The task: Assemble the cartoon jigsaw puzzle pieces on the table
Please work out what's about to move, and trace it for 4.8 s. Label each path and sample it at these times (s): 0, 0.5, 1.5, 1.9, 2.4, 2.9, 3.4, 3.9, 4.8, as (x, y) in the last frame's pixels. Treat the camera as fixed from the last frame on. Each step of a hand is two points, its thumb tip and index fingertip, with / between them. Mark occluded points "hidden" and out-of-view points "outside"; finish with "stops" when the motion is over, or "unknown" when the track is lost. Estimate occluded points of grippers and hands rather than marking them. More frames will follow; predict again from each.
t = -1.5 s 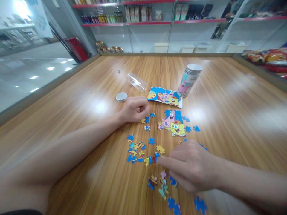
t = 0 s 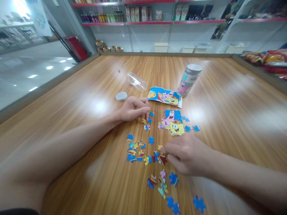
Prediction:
yellow puzzle piece: (161, 148) (161, 148) (161, 149) (162, 149) (167, 152) (170, 157) stops
light green puzzle piece: (162, 192) (162, 192) (162, 192) (162, 192) (162, 192) (158, 181) (149, 167) (149, 164) (149, 164)
left hand: (153, 112)/(149, 121) (155, 122)/(152, 131) (129, 148)/(120, 147) (135, 148)/(121, 143) (138, 146)/(122, 143) (140, 146)/(122, 142) (148, 138)/(124, 140) (151, 135)/(126, 139) (152, 111)/(147, 115)
right hand: (170, 154)/(172, 159) (170, 154)/(171, 158) (171, 154)/(170, 157) (172, 154)/(173, 157) (188, 182)/(174, 168) (188, 198)/(163, 189) (173, 183)/(158, 174) (170, 184)/(154, 172) (185, 111)/(181, 108)

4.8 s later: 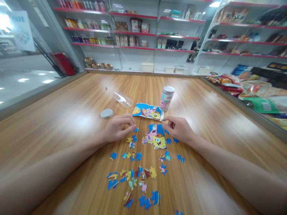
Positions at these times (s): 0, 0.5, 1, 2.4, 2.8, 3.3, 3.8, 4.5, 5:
left hand: (136, 127)/(132, 131) (138, 129)/(142, 120) (139, 128)/(140, 123) (133, 129)/(140, 129) (130, 128)/(139, 129) (130, 131)/(144, 129) (138, 145)/(149, 131) (139, 145)/(150, 131) (139, 146)/(151, 133)
right hand: (166, 125)/(163, 122) (164, 125)/(160, 124) (163, 126)/(158, 121) (163, 126)/(161, 124) (162, 139)/(151, 136) (164, 139)/(152, 132) (162, 143)/(150, 138) (155, 150)/(153, 152) (157, 145)/(153, 146)

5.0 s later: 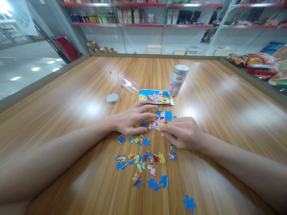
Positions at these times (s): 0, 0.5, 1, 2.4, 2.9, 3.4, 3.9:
pink and blue puzzle piece: (173, 156) (173, 156) (169, 152) (160, 120) (159, 120) (157, 119) (157, 116)
left hand: (147, 131)/(160, 118) (146, 131)/(158, 120) (146, 135)/(160, 125) (146, 141)/(160, 131) (146, 141)/(161, 130) (146, 141)/(160, 130) (147, 126)/(157, 121)
right hand: (166, 131)/(162, 132) (167, 136)/(165, 135) (169, 159)/(172, 152) (160, 120)/(155, 118) (163, 122)/(161, 122) (164, 124)/(157, 122) (165, 123)/(158, 120)

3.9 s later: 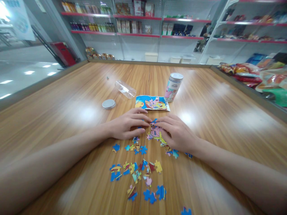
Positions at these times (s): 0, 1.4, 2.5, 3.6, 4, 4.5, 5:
right hand: (162, 130)/(155, 126) (163, 126)/(156, 121) (162, 129)/(155, 126) (165, 126)/(157, 121) (181, 110)/(177, 107) (176, 124)/(174, 120) (174, 125)/(172, 121)

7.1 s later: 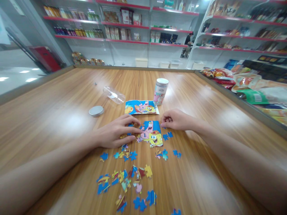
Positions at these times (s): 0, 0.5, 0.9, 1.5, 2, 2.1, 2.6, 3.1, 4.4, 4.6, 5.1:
blue puzzle piece with thin stripe: (177, 153) (177, 153) (177, 153) (177, 153) (177, 153) (177, 153) (177, 153) (177, 153) (181, 143) stops
right hand: (161, 128)/(164, 125) (164, 129)/(165, 127) (166, 129)/(167, 127) (169, 130)/(169, 126) (172, 132)/(169, 126) (171, 135)/(171, 129) (171, 135)/(169, 129) (171, 134)/(169, 128) (187, 146)/(191, 139) (184, 146)/(191, 139) (183, 152)/(181, 141)

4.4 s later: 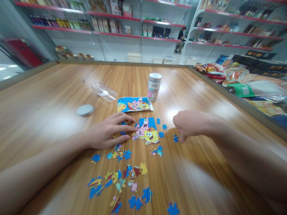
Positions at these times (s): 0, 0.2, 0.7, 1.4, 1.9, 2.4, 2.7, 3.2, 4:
blue puzzle piece with thin stripe: (176, 139) (175, 139) (175, 138) (135, 119) (140, 123) stops
right hand: (182, 141)/(186, 133) (179, 141)/(186, 134) (178, 147)/(176, 136) (135, 114)/(134, 116) (139, 116)/(137, 120) (139, 116)/(136, 118) (143, 112)/(141, 114) (142, 118)/(138, 125) (143, 117)/(137, 122)

